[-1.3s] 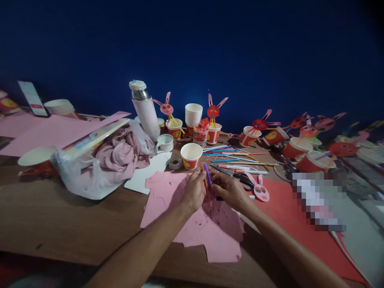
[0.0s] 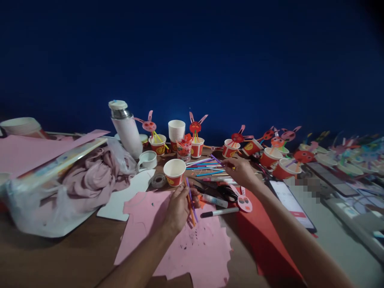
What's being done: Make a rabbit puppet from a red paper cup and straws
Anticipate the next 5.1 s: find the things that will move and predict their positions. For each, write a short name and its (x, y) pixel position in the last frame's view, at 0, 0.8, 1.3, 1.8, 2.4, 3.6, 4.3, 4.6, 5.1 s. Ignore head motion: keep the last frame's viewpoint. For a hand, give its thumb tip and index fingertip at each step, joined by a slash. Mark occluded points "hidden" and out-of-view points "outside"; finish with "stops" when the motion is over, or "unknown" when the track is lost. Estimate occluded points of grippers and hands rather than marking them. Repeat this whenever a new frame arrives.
right hand: (226, 167)/(222, 165) (222, 168)/(216, 169) (220, 166)/(213, 166) (215, 162)/(213, 161) (227, 161)/(226, 163) (230, 165)/(227, 166) (228, 159)/(223, 158) (223, 158)/(221, 158) (225, 164)/(221, 163)

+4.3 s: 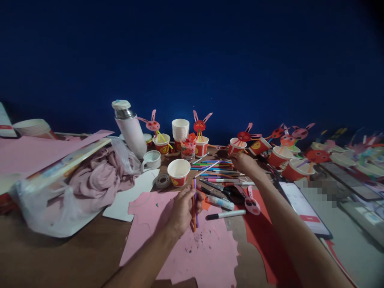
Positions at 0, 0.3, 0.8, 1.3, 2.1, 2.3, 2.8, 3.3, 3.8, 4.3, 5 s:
right hand: (234, 159)/(229, 157) (229, 158)/(227, 158) (231, 164)/(227, 163) (233, 169)/(227, 169) (241, 167)/(236, 168) (238, 166)/(234, 167) (233, 165)/(230, 166) (222, 156)/(220, 156) (220, 158)/(217, 157) (219, 157)/(218, 156) (228, 172)/(226, 171)

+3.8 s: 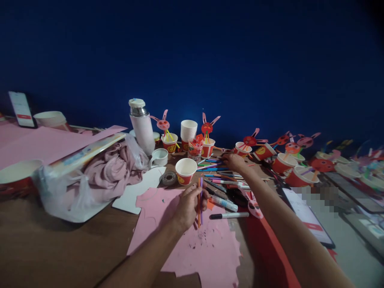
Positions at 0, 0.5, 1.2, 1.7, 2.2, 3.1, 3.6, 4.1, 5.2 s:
purple straw: hidden hidden hidden hidden hidden (222, 168) (204, 185) (201, 189) (201, 190)
left hand: (203, 188)/(204, 186) (203, 188)/(204, 185) (204, 190)/(206, 188) (205, 190)/(205, 190) (206, 190)/(206, 189) (202, 187)/(202, 184) (199, 185)/(197, 182) (200, 185)/(200, 181) (201, 185)/(201, 179)
right hand: (225, 161)/(222, 160) (224, 160)/(223, 159) (232, 174)/(231, 174) (241, 166)/(239, 166) (231, 173)/(229, 174) (230, 171)/(228, 173) (210, 198)/(209, 197) (210, 201)/(206, 200) (210, 202)/(202, 197)

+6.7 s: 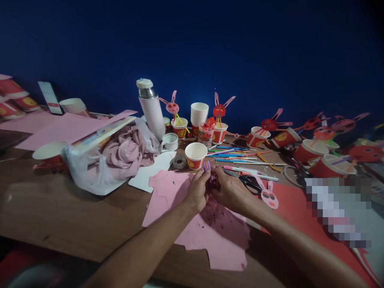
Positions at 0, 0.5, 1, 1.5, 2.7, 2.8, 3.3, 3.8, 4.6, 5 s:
bunch of purple and orange straws: (209, 176) (212, 186) (215, 193) (217, 197) (214, 199) (214, 200) (213, 194) (214, 195) (212, 194) (214, 200)
purple straw: (210, 174) (215, 187) (218, 194) (221, 197) (218, 200) (218, 200) (216, 194) (217, 195) (215, 194) (216, 200)
left hand: (212, 170)/(213, 166) (213, 169)/(214, 169) (224, 177)/(224, 176) (227, 179)/(227, 181) (217, 177)/(221, 178) (218, 177)/(221, 179) (218, 171)/(220, 171) (221, 174)/(223, 173) (221, 173)/(223, 175) (225, 178)/(227, 180)
right hand: (216, 187)/(210, 173) (220, 176)/(215, 175) (218, 171)/(209, 167) (218, 172)/(213, 176) (219, 170)/(207, 176) (218, 171)/(206, 176) (225, 158)/(213, 159) (223, 167)/(212, 173) (221, 167)/(209, 170) (217, 174)/(213, 176)

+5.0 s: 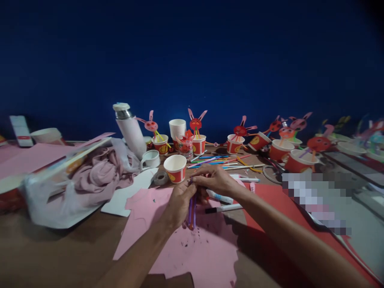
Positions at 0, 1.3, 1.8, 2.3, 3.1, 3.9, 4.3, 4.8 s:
bunch of purple and orange straws: (192, 208) (197, 212) (198, 210) (192, 210) (190, 202) (194, 207) (191, 196) (190, 196)
purple straw: (194, 208) (199, 213) (199, 210) (196, 210) (192, 202) (196, 207) (193, 196) (192, 196)
left hand: (201, 183)/(204, 185) (209, 188)/(207, 183) (209, 189)/(207, 184) (205, 186)/(209, 189) (198, 181)/(199, 186) (199, 184)/(201, 186) (194, 178)/(195, 179) (195, 179)/(195, 179)
right hand: (192, 180)/(189, 184) (196, 182)/(196, 186) (199, 180)/(202, 186) (197, 181)/(200, 186) (200, 172)/(185, 170) (199, 174)/(188, 183) (232, 142)/(218, 143) (242, 171)/(238, 168)

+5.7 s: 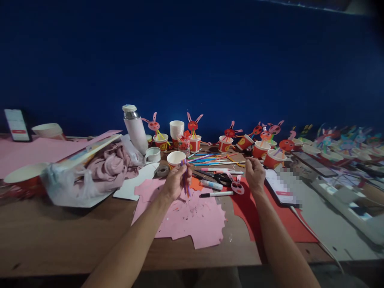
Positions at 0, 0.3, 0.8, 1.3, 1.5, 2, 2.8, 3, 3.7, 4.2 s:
bunch of purple and orange straws: (186, 178) (184, 177) (164, 157) (167, 169) (176, 177) (183, 188) (178, 188) (177, 189) (126, 162) (132, 162)
purple straw: (187, 178) (185, 177) (165, 157) (168, 169) (177, 178) (184, 188) (179, 188) (178, 188) (127, 162) (132, 162)
left hand: (188, 166)/(188, 167) (186, 164)/(186, 165) (161, 144)/(161, 144) (168, 155)/(171, 157) (180, 167)/(181, 171) (190, 177)/(190, 182) (187, 175)/(188, 179) (185, 174)/(188, 180) (126, 151)/(125, 152) (132, 153)/(129, 152)
right hand: (248, 160)/(245, 158) (238, 164)/(236, 164) (238, 163)/(236, 165) (232, 167)/(232, 168) (245, 162)/(243, 163) (245, 162)/(244, 165) (237, 163)/(237, 166) (229, 162)/(229, 164) (163, 167)/(165, 170) (155, 173)/(158, 171)

